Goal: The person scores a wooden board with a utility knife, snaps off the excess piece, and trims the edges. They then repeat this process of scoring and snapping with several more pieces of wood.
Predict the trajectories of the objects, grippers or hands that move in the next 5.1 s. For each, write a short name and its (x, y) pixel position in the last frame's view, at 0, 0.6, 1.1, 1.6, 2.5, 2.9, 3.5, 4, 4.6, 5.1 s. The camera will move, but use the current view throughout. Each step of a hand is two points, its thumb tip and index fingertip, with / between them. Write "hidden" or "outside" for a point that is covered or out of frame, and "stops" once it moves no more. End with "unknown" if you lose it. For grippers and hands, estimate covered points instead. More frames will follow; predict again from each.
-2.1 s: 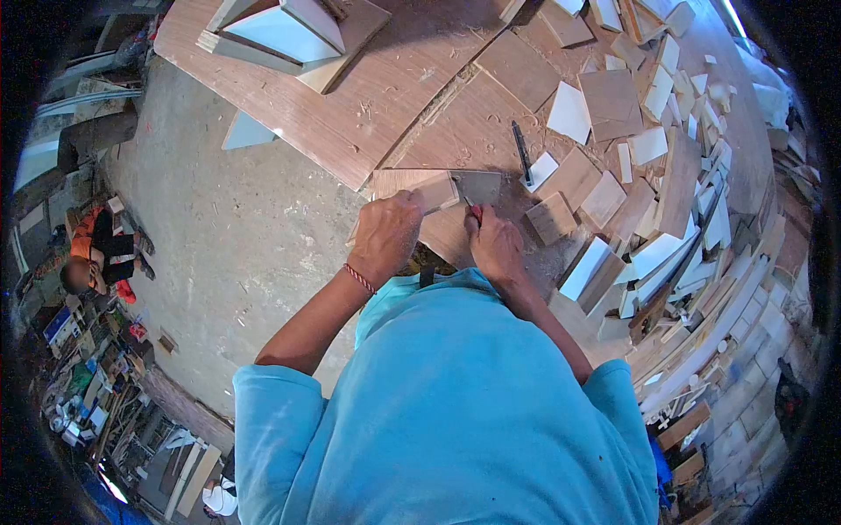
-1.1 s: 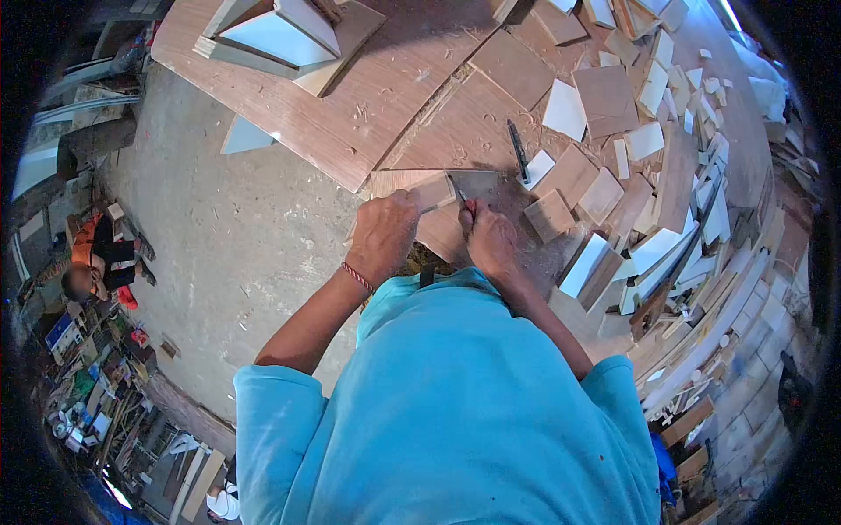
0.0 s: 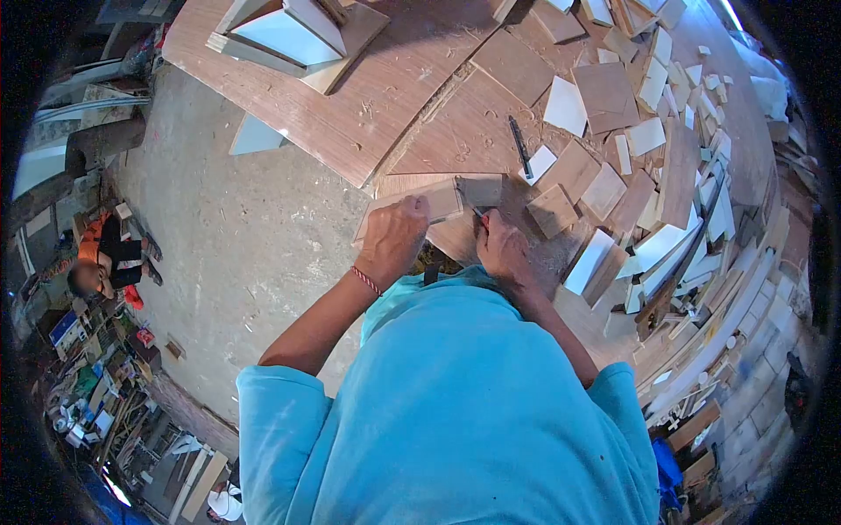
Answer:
red utility knife: (482, 220) (471, 205) (477, 219) (477, 220) (475, 215) (471, 206) (468, 202) (471, 206) (483, 225) (472, 207)
right hand: (477, 227)/(486, 221) (469, 207)/(478, 208) (470, 222)/(480, 219) (471, 223)/(479, 221) (473, 219)/(480, 220) (470, 209)/(478, 210) (468, 204)/(473, 206) (471, 215)/(474, 209) (477, 228)/(488, 228) (475, 214)/(481, 213)

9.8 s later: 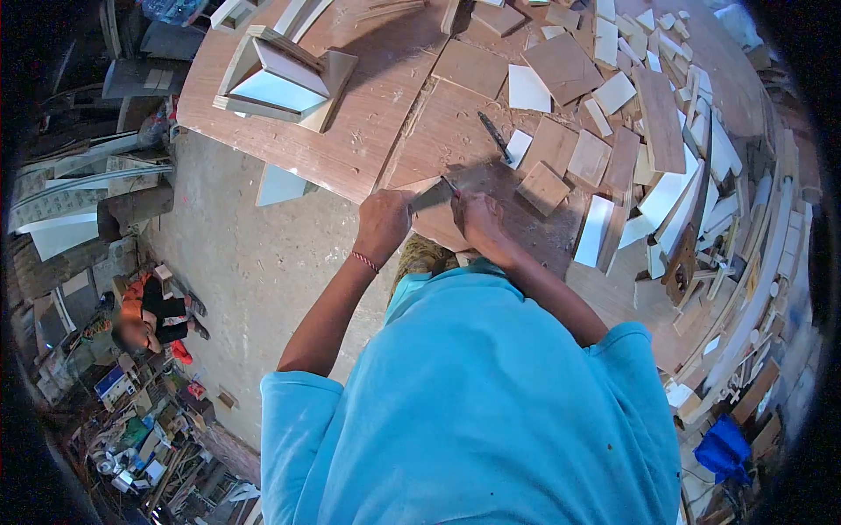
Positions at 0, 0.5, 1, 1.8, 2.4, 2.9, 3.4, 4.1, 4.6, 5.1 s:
small rectangular plywood board: (413, 201) (413, 201) (412, 202) (422, 219) (427, 225) (393, 214) (386, 213) (415, 200) (427, 195) (426, 195)
red utility knife: (457, 196) (459, 198) (458, 198) (481, 213) (488, 205) (474, 211) (469, 197) (469, 201) stops
left hand: (406, 205)/(408, 205) (406, 206)/(409, 200) (407, 206)/(408, 206) (430, 245)/(428, 214) (407, 211)/(403, 198) (368, 209)/(367, 203) (365, 198)/(358, 191) (411, 195)/(405, 191) (427, 194)/(418, 189) (430, 196)/(422, 191)
right hand: (453, 198)/(459, 204) (460, 204)/(462, 209) (455, 206)/(461, 213) (458, 211)/(464, 214) (463, 219)/(465, 208) (454, 197)/(458, 200) (455, 165)/(454, 176) (461, 208)/(471, 199) (477, 218)/(483, 211) (470, 214)/(478, 211)

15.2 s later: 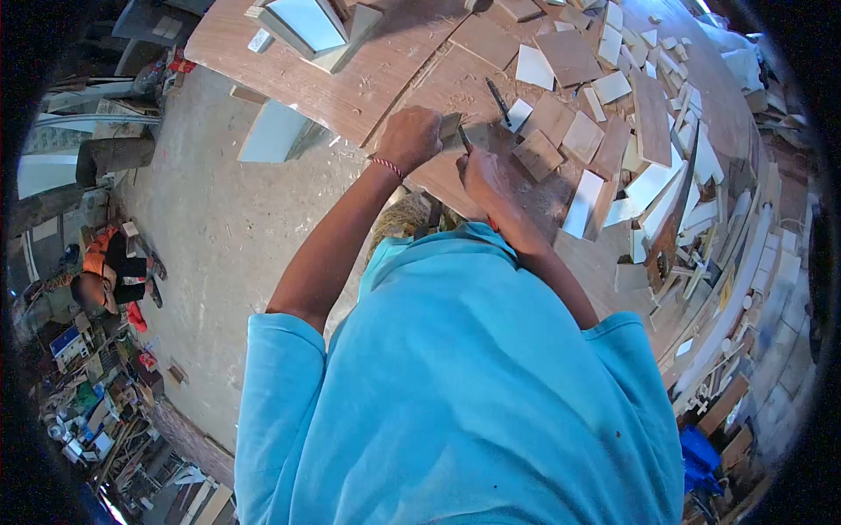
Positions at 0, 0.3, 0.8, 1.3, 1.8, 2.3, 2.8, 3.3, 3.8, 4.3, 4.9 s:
small rectangular plywood board: (436, 131) (436, 131) (437, 132) (435, 128) (436, 130) (438, 132) (426, 129) (435, 154) (448, 161) (452, 164) (439, 126)
red utility knife: (470, 154) (470, 147) (469, 152) (469, 153) (466, 153) (467, 156) (479, 163) (506, 153) (509, 157) (514, 146) (511, 159)
left hand: (436, 137)/(426, 131) (438, 137)/(432, 132) (439, 137)/(430, 130) (434, 134)/(429, 127) (434, 135)/(429, 128) (434, 137)/(430, 129) (420, 122)/(417, 113) (424, 132)/(425, 129) (428, 147)/(430, 139) (426, 149)/(427, 138) (402, 145)/(403, 135)
right hand: (462, 161)/(468, 158) (464, 156)/(471, 151) (461, 160)/(465, 154) (463, 159)/(467, 152) (460, 161)/(464, 158) (463, 164)/(466, 163) (472, 161)/(479, 163) (486, 137)/(487, 143) (493, 142)/(496, 150) (497, 125)/(502, 130) (512, 127)/(513, 136)

